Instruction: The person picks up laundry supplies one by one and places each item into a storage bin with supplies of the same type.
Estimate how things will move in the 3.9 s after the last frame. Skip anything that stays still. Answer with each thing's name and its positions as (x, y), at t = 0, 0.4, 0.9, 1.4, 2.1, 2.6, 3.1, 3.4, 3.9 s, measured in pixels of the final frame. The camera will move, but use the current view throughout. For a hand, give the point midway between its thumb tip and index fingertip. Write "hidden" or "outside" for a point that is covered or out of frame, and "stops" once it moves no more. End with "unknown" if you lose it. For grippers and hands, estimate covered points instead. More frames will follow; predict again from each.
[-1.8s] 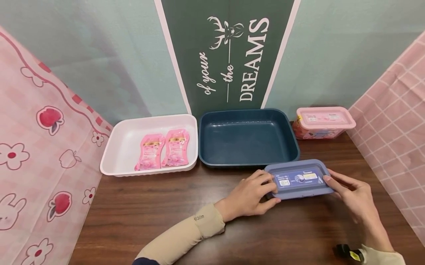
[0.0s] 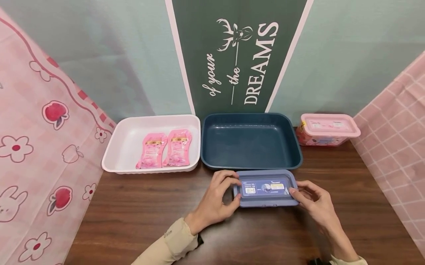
blue laundry pod box: (266, 189) (264, 189) (264, 189) (264, 189) (266, 178) (262, 163) (259, 144) (257, 135) (256, 125)
left hand: (245, 192) (239, 187) (240, 189) (239, 188) (236, 175) (232, 157) (230, 138) (229, 127) (229, 117)
right hand: (296, 189) (295, 189) (295, 187) (298, 187) (302, 176) (301, 161) (299, 140) (295, 130) (291, 119)

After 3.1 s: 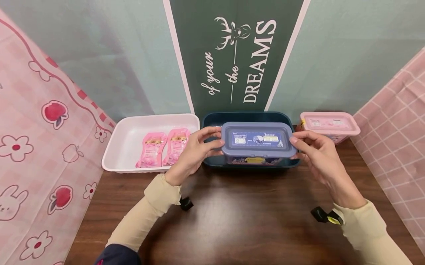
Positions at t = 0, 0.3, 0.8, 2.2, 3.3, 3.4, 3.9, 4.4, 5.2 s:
blue laundry pod box: (258, 143) (256, 133) (255, 124) (248, 119) stops
left hand: (228, 136) (228, 125) (227, 115) (226, 112) (227, 117) (227, 117) (227, 118) stops
right hand: (298, 138) (294, 128) (289, 118) (278, 112) (276, 118) stops

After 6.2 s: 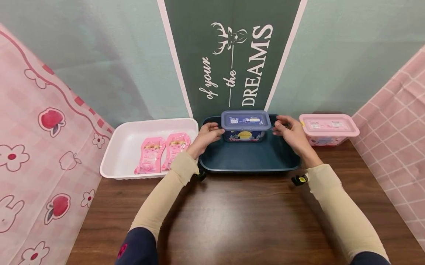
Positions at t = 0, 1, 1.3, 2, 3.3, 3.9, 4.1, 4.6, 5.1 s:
pink laundry pod box: (327, 130) (327, 131) (328, 133) (331, 143) (336, 163) (337, 170) (338, 172) (337, 176) (332, 180)
left hand: (225, 127) (242, 156) (240, 170) (238, 177) (301, 188) (319, 190) (321, 189) (322, 187) (317, 191)
right hand: (282, 119) (334, 135) (336, 136) (339, 149) (346, 171) (347, 179) (348, 182) (359, 186) (372, 181)

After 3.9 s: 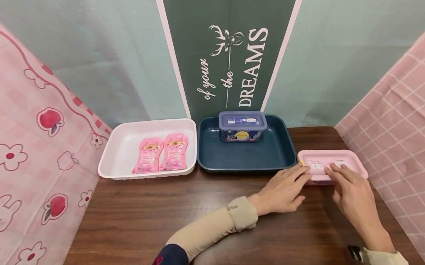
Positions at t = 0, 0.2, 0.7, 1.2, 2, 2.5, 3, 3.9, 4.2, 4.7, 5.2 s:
pink laundry pod box: (331, 167) (332, 169) (330, 173) (326, 178) (313, 183) (303, 185) (301, 188) (300, 181) (297, 175) (290, 167) (278, 153)
left hand: (314, 187) (316, 186) (317, 184) (312, 188) (298, 195) (284, 182) (277, 187) (273, 180) (269, 175) (262, 166) (251, 152)
right hand: (340, 176) (341, 179) (351, 183) (364, 178) (350, 188) (340, 190) (338, 191) (340, 183) (337, 177) (331, 167) (317, 152)

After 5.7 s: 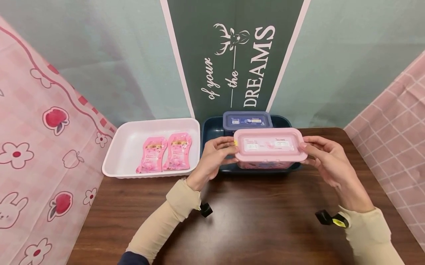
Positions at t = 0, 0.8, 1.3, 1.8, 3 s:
pink laundry pod box: (269, 148) (258, 143) (255, 145) (252, 146) (251, 149)
left hand: (243, 145) (234, 139) (232, 140) (231, 142) (229, 145)
right hand: (308, 144) (292, 137) (287, 140) (285, 142) (281, 146)

